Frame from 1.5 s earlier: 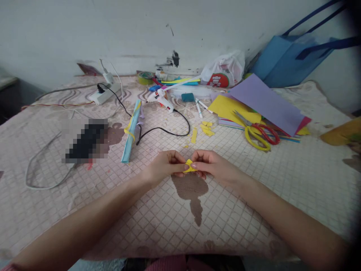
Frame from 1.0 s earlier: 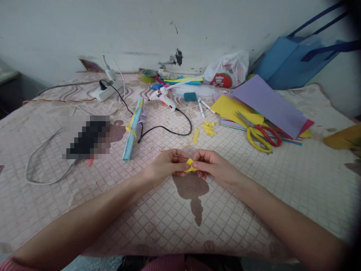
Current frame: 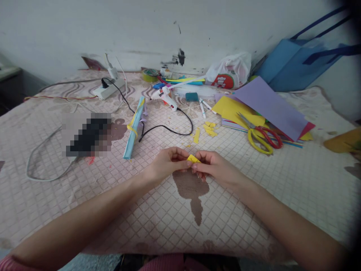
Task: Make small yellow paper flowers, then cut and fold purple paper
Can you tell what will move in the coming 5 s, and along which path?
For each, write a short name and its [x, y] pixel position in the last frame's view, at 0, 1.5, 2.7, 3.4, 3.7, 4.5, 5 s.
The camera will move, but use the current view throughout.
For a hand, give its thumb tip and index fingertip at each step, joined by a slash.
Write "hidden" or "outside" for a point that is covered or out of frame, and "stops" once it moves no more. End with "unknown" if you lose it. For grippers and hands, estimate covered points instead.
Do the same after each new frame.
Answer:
small folded yellow paper flower: [193, 159] [193, 157] [187, 156] [186, 155] [187, 151] [187, 153] [189, 154]
left hand: [193, 164]/[189, 159] [195, 162]/[191, 157] [188, 154]/[186, 150] [187, 150]/[185, 149] [189, 148]/[185, 146] [190, 150]/[189, 150] [193, 154]/[191, 151]
right hand: [190, 166]/[194, 167] [191, 165]/[193, 167] [196, 162]/[189, 155] [196, 160]/[187, 150] [196, 158]/[188, 150] [194, 156]/[190, 158] [193, 152]/[193, 155]

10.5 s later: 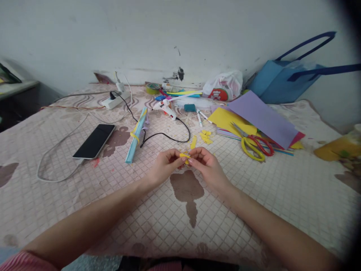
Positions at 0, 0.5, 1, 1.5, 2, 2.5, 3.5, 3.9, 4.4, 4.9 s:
right hand: [189, 160]/[190, 155] [193, 159]/[187, 157] [191, 159]/[188, 158] [192, 159]/[190, 162] [192, 157]/[192, 161] [190, 158]/[191, 164] [190, 156]/[191, 164] [187, 161]/[192, 168] [188, 163]/[188, 160] [191, 160]/[193, 160]

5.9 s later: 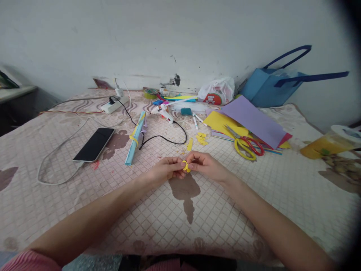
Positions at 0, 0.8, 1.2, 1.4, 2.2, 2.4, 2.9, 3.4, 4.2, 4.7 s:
small folded yellow paper flower: [186, 167] [184, 162] [202, 143] stops
left hand: [188, 164]/[186, 169] [186, 159]/[182, 163] [186, 160]/[183, 162] [186, 161]/[184, 164] [189, 175]/[192, 177] [193, 178]/[201, 177] [186, 161]/[192, 160] [188, 171]/[193, 171] [186, 164]/[194, 158] [185, 163]/[187, 164]
right hand: [187, 166]/[188, 167] [186, 162]/[189, 164] [205, 146]/[206, 148] [206, 144]/[206, 146] [209, 148]/[209, 149] [212, 154]/[213, 151] [201, 157]/[198, 156] [196, 156]/[195, 158] [209, 143]/[206, 145] [239, 125]/[239, 120]

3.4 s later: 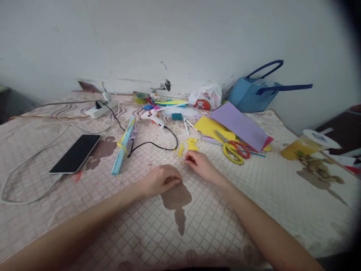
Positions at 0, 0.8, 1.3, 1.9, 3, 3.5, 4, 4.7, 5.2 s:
purple paper sheet: [239, 125] [239, 125] [238, 123] [242, 125] [236, 220] [210, 207] [208, 200] [209, 217] [209, 227]
left hand: [178, 178]/[183, 179] [177, 171]/[185, 164] [175, 171]/[178, 171] [177, 177]/[183, 176] [160, 187]/[166, 166] [152, 183]/[165, 178] [175, 227]/[185, 222] [181, 252]/[192, 244] outside/[182, 270]
right hand: [187, 162]/[186, 164] [199, 148]/[197, 150] [227, 129]/[227, 125] [233, 129]/[234, 131] [271, 252]/[257, 235] [233, 239]/[215, 227] [226, 236]/[209, 222] [239, 249]/[215, 234] [248, 254]/[225, 244]

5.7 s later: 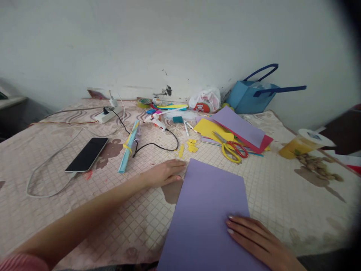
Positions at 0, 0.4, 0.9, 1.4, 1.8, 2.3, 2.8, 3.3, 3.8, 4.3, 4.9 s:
purple paper sheet: [210, 215] [210, 212] [210, 212] [207, 208] [203, 200] [200, 193] stops
yellow-handled scissors: [228, 149] [228, 149] [228, 149] [228, 149] [228, 149] [228, 149] [248, 136] stops
red-handled scissors: [237, 148] [237, 148] [237, 148] [237, 148] [237, 148] [236, 147] [255, 135] [252, 138] stops
bunch of small yellow paper pieces: [192, 145] [193, 144] [192, 140] [191, 140] [191, 140] [191, 140] [191, 140] [191, 140] [191, 140] [191, 140] [208, 128]
yellow paper strip: [182, 151] [181, 143] stops
left hand: [181, 178]/[189, 170] [189, 154]/[195, 153] [186, 142]/[192, 142] [175, 143]/[183, 141] [182, 188]/[191, 178] [178, 192]/[188, 179] unknown
right hand: [247, 253]/[228, 234] [248, 251]/[229, 233] [247, 250]/[228, 232] [243, 239]/[226, 224] [239, 231]/[218, 215] [232, 152]/[233, 147] [249, 137]/[253, 135] [219, 129]/[217, 129] [201, 126]/[201, 125] [189, 142]/[192, 139] [204, 130]/[209, 127]

